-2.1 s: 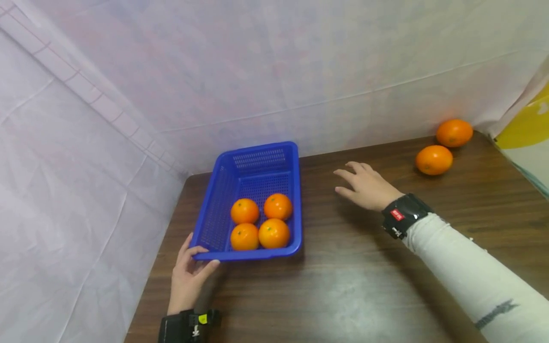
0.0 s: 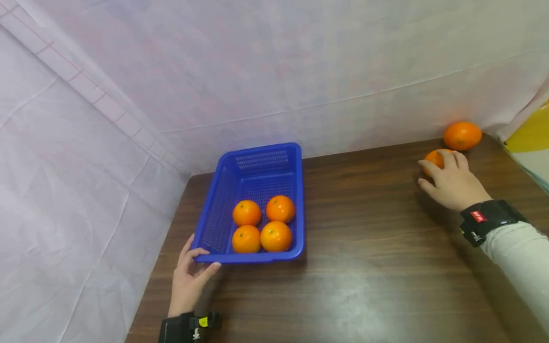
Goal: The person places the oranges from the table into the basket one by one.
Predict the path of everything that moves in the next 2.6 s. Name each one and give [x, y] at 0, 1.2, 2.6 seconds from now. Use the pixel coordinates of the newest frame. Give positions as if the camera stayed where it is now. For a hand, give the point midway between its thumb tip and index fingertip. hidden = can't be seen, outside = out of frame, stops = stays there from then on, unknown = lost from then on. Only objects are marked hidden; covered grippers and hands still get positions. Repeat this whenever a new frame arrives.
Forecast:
orange: [441, 162] [440, 161] [401, 160]
right hand: [415, 171] [421, 164] [387, 162]

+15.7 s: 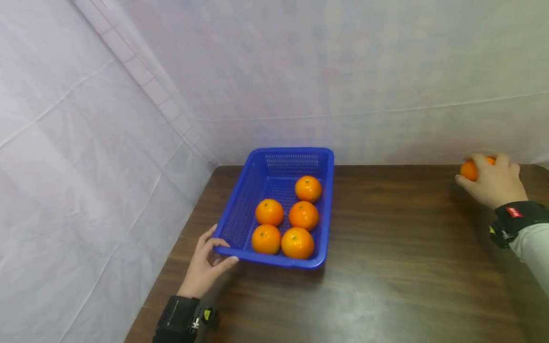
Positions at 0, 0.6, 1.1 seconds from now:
orange: [479, 170] [445, 171] hidden
right hand: [459, 167] [422, 169] unknown

